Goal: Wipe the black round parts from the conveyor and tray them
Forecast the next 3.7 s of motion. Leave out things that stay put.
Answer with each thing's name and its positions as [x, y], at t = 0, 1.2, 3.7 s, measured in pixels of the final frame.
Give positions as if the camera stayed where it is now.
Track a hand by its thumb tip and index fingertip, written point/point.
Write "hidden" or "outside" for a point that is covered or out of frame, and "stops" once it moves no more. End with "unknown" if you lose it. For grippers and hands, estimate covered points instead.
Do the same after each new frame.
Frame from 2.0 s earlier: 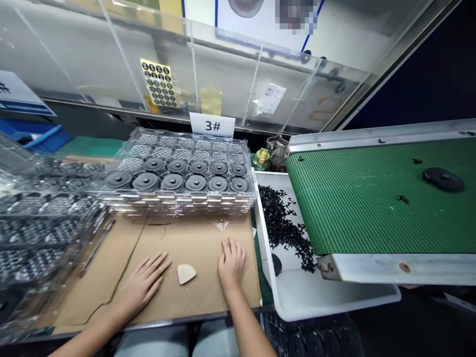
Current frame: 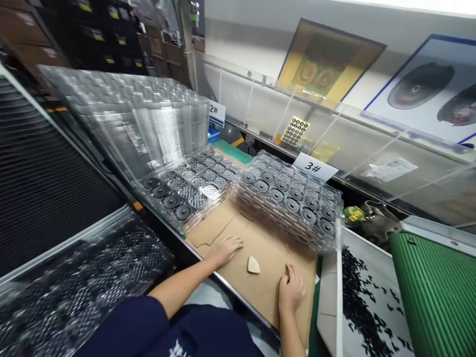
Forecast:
left hand: [241, 253]/[244, 246] [237, 305]/[240, 279] [193, 283]/[191, 287]
right hand: [287, 277]/[287, 265] [261, 289]/[267, 283] [264, 335]/[265, 332]

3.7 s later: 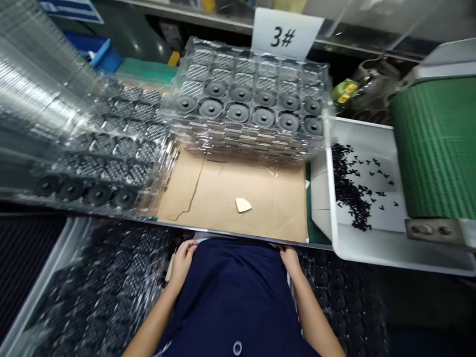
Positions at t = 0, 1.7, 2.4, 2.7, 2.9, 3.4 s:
black round plastic part: hidden hidden hidden [201, 316] [205, 276] [203, 226]
left hand: [196, 243]/[198, 244] [239, 251]/[242, 245] outside/[217, 324] [174, 309]/[230, 266] [181, 277]/[221, 249] [190, 230]/[206, 212]

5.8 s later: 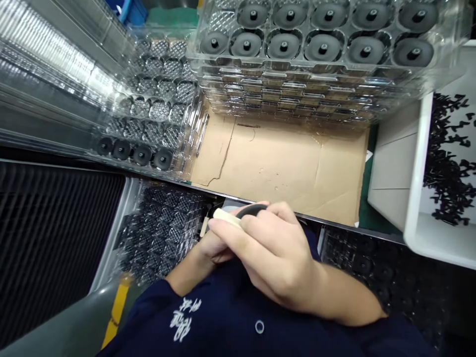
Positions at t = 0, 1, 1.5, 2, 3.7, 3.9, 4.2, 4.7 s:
black round plastic part: [251, 211] [241, 193] [244, 217] [249, 242] hidden [247, 223] [242, 220] [258, 219]
cream wedge-shaped sponge: [226, 217] [226, 194] [260, 216] hidden [239, 204] [288, 210] [262, 220] [250, 204]
left hand: [256, 229]/[256, 215] [232, 203]/[243, 182] [231, 234]/[246, 192] [256, 240]/[263, 208] unknown
right hand: [248, 217]/[228, 202] [246, 199]/[235, 180] [263, 223]/[250, 211] [253, 232]/[232, 224] [270, 215]/[250, 203] [288, 211]/[272, 198] [269, 215]/[254, 202] [265, 248]/[252, 231]

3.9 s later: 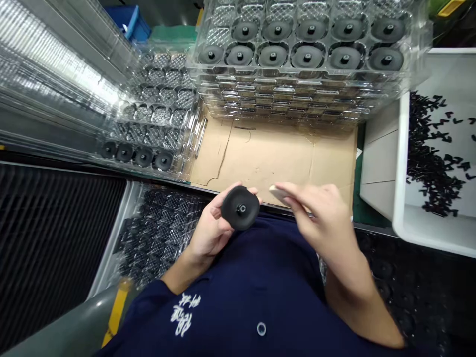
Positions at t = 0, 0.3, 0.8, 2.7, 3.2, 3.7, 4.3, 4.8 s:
black round plastic part: [241, 208] [236, 204] [250, 201] [248, 208] [236, 201] [236, 196] [240, 212] [242, 223]
cream wedge-shaped sponge: [279, 194] [256, 203] [241, 183] [237, 205] [282, 183] [221, 206] [281, 176] [284, 176]
left hand: [245, 218]/[246, 183] [237, 220]/[241, 178] [254, 226]/[252, 180] [243, 210]/[255, 192] [218, 205]/[241, 183] [232, 211]/[235, 184] [254, 240]/[214, 188] [260, 248]/[214, 191]
right hand: [279, 196]/[264, 184] [261, 199]/[247, 187] [257, 226]/[243, 207] [268, 211]/[245, 209] [278, 182]/[272, 174] [238, 221]/[217, 211] [275, 191]/[274, 174] [260, 231]/[247, 215]

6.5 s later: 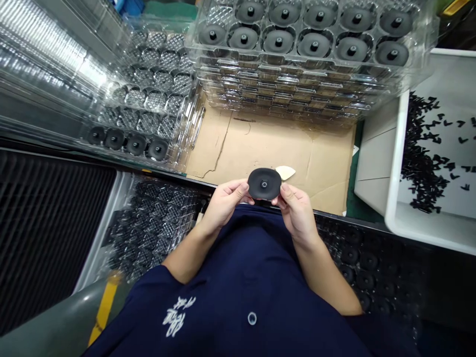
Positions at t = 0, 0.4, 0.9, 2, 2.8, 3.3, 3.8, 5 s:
black round plastic part: [264, 184] [268, 191] [265, 188] [266, 189] [267, 192] [266, 191] [228, 171] [168, 125]
left hand: [251, 183]/[259, 186] [255, 192]/[262, 188] [252, 188]/[258, 186] [252, 188]/[257, 185] [252, 191]/[257, 189] [252, 191]/[257, 190] [214, 172]/[218, 167] [249, 148]/[255, 144]
right hand: [281, 182]/[275, 201] [274, 178]/[273, 180] [289, 182]/[280, 179] [280, 194]/[276, 195] [280, 195]/[276, 196] [279, 194]/[276, 196] [281, 191]/[275, 189] [300, 169]/[302, 167]

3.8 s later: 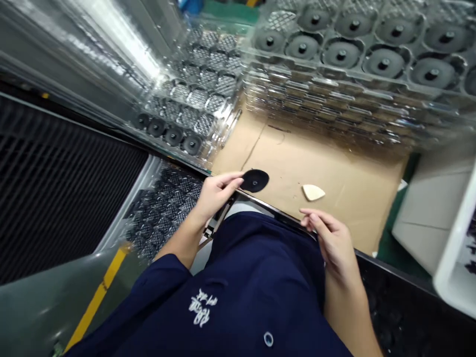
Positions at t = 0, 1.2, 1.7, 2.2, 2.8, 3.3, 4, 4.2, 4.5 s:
black round plastic part: [254, 180] [203, 123] stops
left hand: [243, 180]/[246, 175] [277, 159]/[284, 156] [273, 159]/[282, 159] stops
right hand: [307, 214]/[299, 210] [328, 193]/[330, 190] unknown

